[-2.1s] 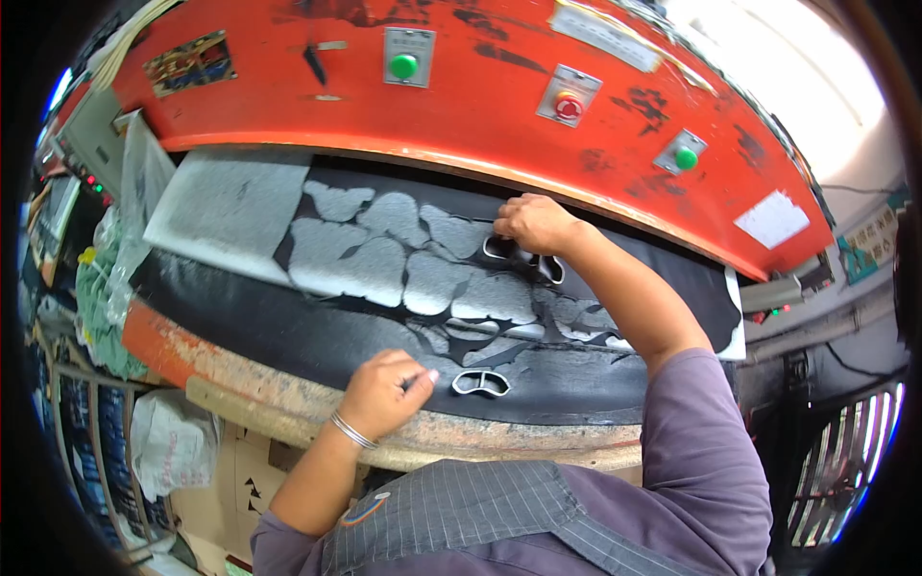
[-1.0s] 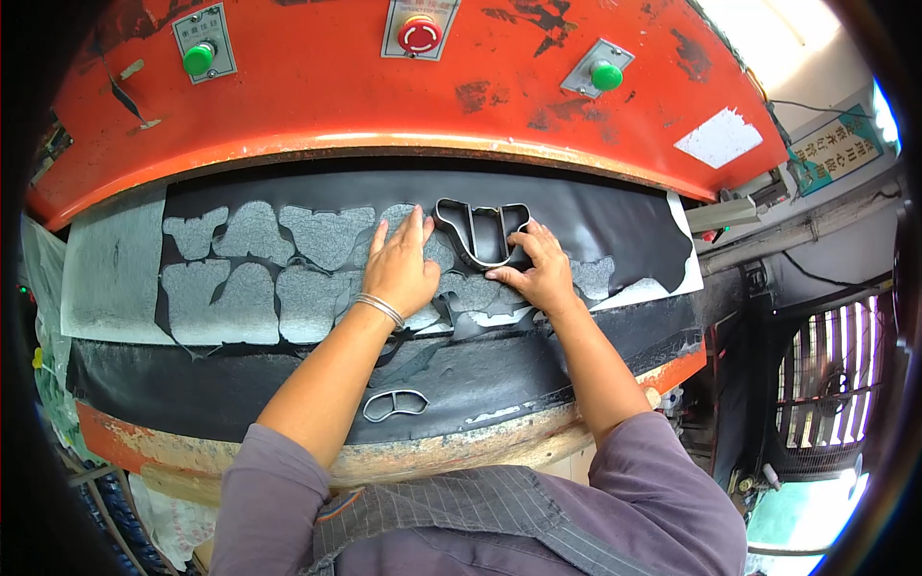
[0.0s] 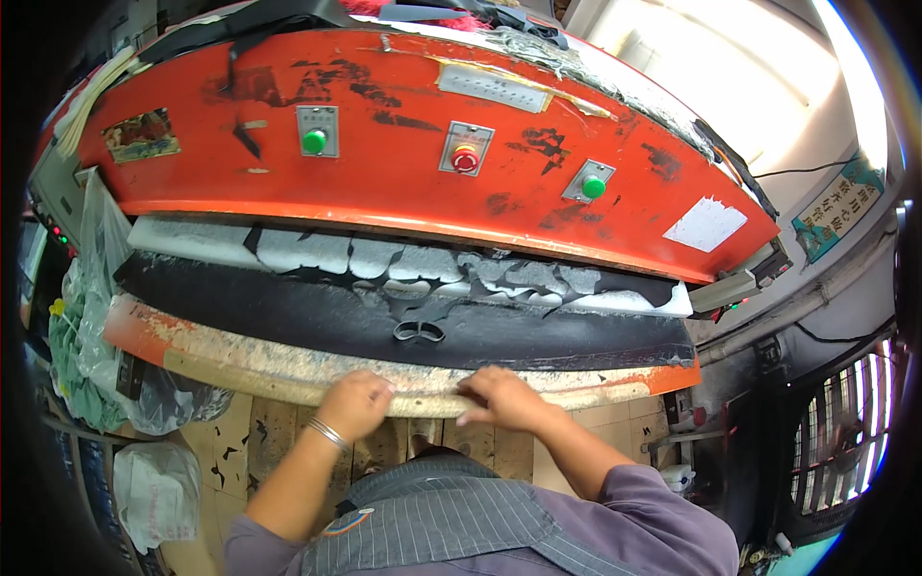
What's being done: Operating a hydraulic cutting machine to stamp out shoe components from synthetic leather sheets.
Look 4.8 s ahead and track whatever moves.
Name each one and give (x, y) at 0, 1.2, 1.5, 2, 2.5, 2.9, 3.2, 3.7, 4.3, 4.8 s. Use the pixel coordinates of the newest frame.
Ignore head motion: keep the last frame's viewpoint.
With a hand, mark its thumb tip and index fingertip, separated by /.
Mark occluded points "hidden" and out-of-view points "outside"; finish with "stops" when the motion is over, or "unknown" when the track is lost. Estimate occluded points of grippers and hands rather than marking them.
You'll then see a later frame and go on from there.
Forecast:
large steel cutting die: hidden (473, 399) (472, 485) outside outside outside outside outside outside outside
left hand: (390, 384)/(382, 387) (447, 401)/(458, 388) (457, 484)/(445, 461) outside outside outside outside outside (475, 565)/(483, 551) (489, 548)/(494, 532)
right hand: (465, 410)/(468, 379) (497, 430)/(474, 370) (506, 497)/(464, 457) outside outside/(335, 572) outside/(360, 572) outside (359, 569)/(352, 552) (362, 540)/(352, 518) (368, 559)/(350, 545)

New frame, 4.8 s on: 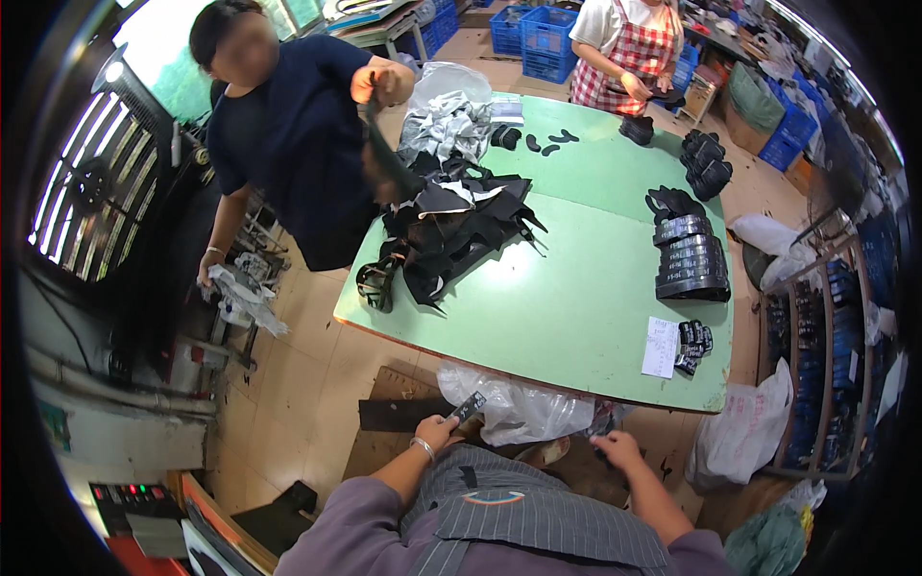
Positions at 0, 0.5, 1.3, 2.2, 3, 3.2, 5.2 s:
large steel cutting die: (602, 426) (605, 375) (713, 356) (693, 337) (693, 337) (693, 337) hidden
large steel cutting die: (465, 410) (377, 377) (476, 392) (515, 416) (497, 444) (501, 442) (607, 541)
left hand: (457, 420)/(447, 431) (387, 382)/(376, 390) (420, 399)/(412, 412) (500, 427)/(477, 426) (398, 274)/(392, 272) (380, 277)/(374, 273) (726, 369)/(731, 364)
right hand: (592, 440)/(603, 448) (583, 391)/(596, 402) (673, 363)/(685, 369) (521, 446)/(527, 406) (500, 477)/(510, 469) (498, 471)/(509, 464) (554, 505)/(556, 504)

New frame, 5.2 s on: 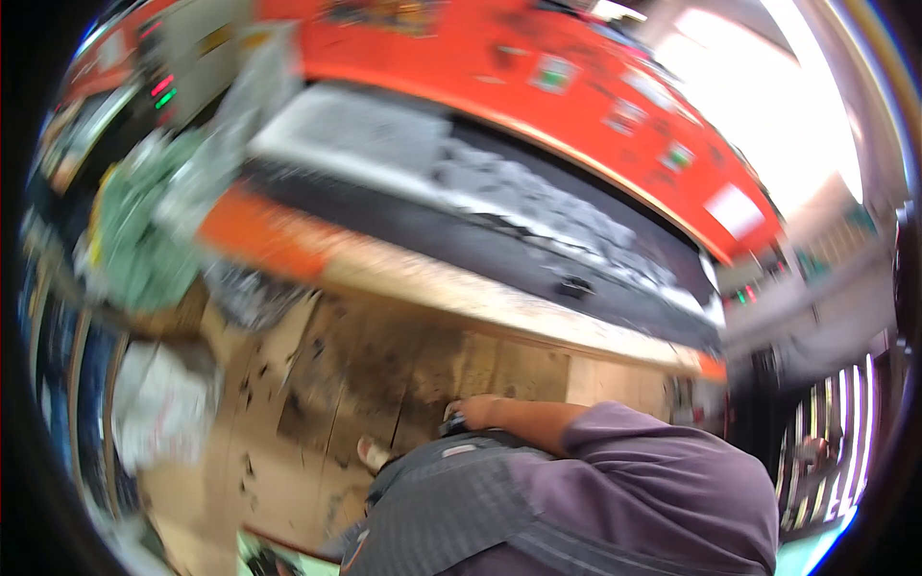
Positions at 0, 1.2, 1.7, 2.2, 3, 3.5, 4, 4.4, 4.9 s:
large steel cutting die: (452, 423) (563, 287) (494, 252) (479, 238) (661, 300) (648, 244) (648, 245) (643, 240) (638, 247)
white foam pad: hidden hidden hidden (749, 116) (670, 271) (750, 186) hidden hidden hidden
left hand: (263, 525)/(249, 518) (548, 254)/(562, 256) (485, 232)/(479, 226) (491, 263)/(453, 219) (655, 269)/(661, 278) (660, 246)/(642, 221) (640, 258)/(653, 226) (621, 247)/(621, 220) (626, 249)/(624, 228)
right hand: (469, 425)/(460, 415) (695, 120)/(703, 106) (690, 87)/(701, 95) (763, 118)/(774, 116) (689, 267)/(680, 276) (759, 209)/(750, 208) (694, 228)/(691, 220) (655, 261)/(659, 257) (650, 266)/(657, 248)

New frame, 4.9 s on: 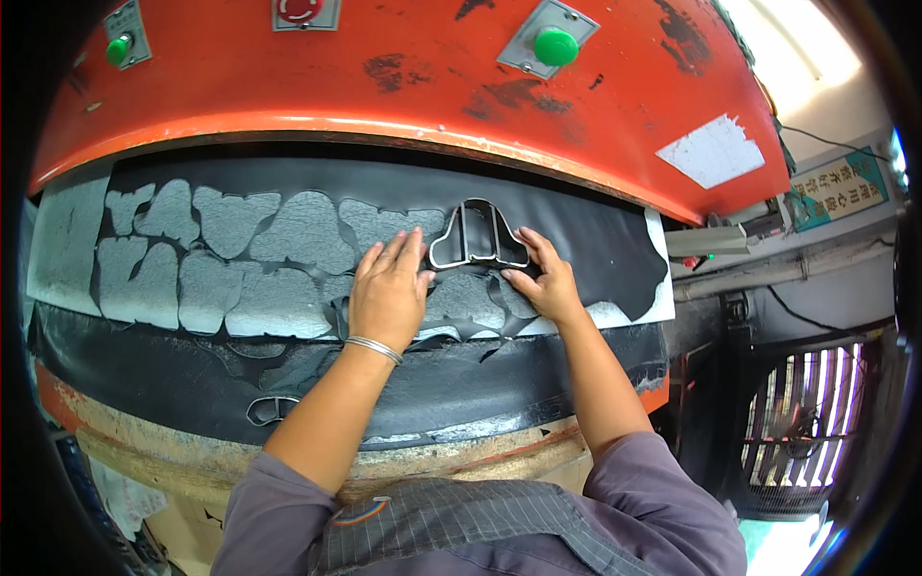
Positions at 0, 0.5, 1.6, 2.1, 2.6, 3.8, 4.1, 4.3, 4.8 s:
large steel cutting die: (478, 239) (475, 239) hidden hidden (479, 230) (520, 222) (526, 219) (525, 223) (540, 208)
left hand: (427, 273)/(416, 232) (424, 274)/(412, 232) (91, 188)/(80, 144) (386, 442)/(379, 426) (408, 377)/(396, 342) (472, 242)/(458, 192) (477, 241)/(468, 189) (476, 244)/(465, 193) (106, 127)/(65, 130)
right hand: (505, 272)/(520, 231) (506, 275)/(516, 235) (536, 146)/(568, 134) (442, 441)/(445, 411) (458, 297)/(451, 285) (526, 269)/(547, 220) (528, 267)/(554, 222) (526, 268)/(549, 220) (535, 140)/(579, 101)

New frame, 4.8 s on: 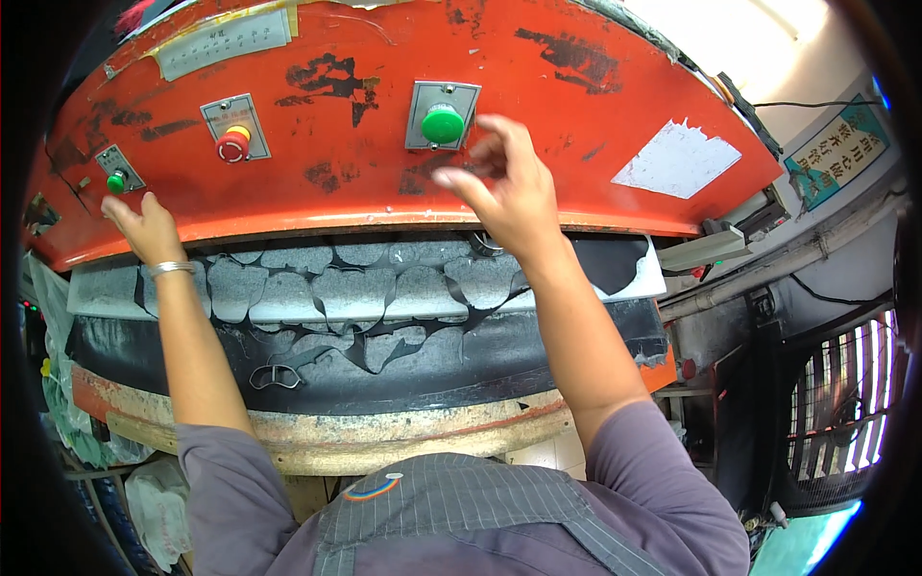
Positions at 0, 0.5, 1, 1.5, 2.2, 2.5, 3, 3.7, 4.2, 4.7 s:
large steel cutting die: (487, 243) (487, 243) (487, 243) (491, 243) (552, 260) (550, 261) (555, 274) (561, 279) (560, 279) (552, 266)
left hand: (148, 192)/(113, 192) (412, 437)/(409, 428) (418, 432)/(407, 429) (493, 356)/(505, 310) (509, 306)/(509, 283) (513, 313)/(516, 299) (516, 323)/(516, 314) (527, 332)/(523, 318) stops
right hand: (450, 175)/(488, 133) (460, 457)/(460, 418) (471, 434)/(468, 414) (465, 238)/(456, 238) (570, 262)/(578, 257) (566, 257)/(572, 248) (572, 300)/(577, 267) (586, 303)/(588, 272) (564, 259)/(549, 256) (571, 261)/(566, 257)

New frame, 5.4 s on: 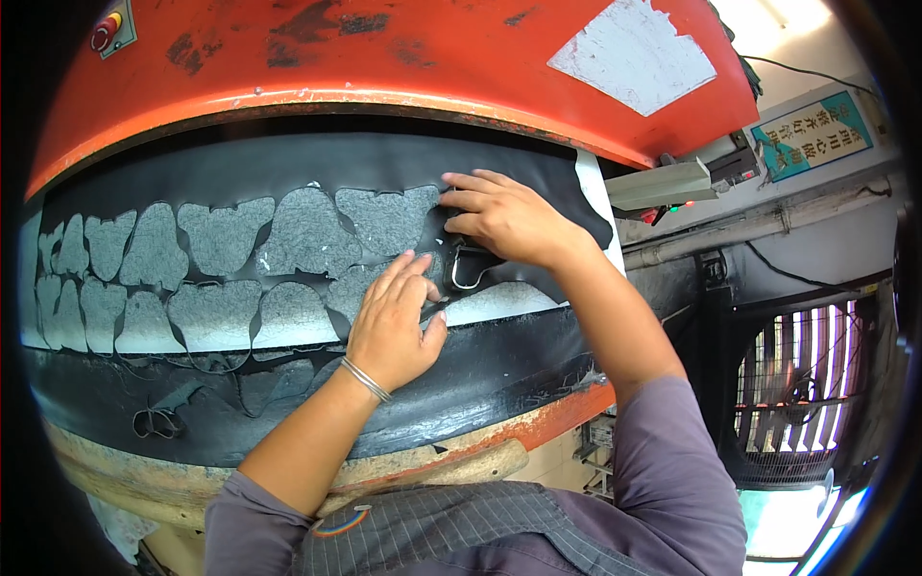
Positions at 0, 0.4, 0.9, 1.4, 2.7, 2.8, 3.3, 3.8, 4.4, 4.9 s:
large steel cutting die: (470, 252) (480, 234) (473, 232) (466, 228) hidden hidden (469, 176) (521, 198) (509, 210) (503, 207)
left hand: (435, 316)/(428, 297) (419, 293)/(413, 279) (407, 266)/(418, 252) (400, 266)/(411, 253) (140, 439)/(124, 408) (316, 508)/(300, 492) (310, 483)/(293, 484) (451, 248)/(445, 238) (465, 248)/(463, 222) (433, 238)/(425, 202)
right hand: (478, 227)/(455, 220) (500, 233)/(507, 237) (484, 290)/(505, 238) (476, 295)/(493, 234) (343, 474)/(355, 410) (382, 504)/(387, 450) (446, 302)/(467, 261) (523, 242)/(537, 246) (518, 265)/(531, 249) (521, 266)/(540, 224)

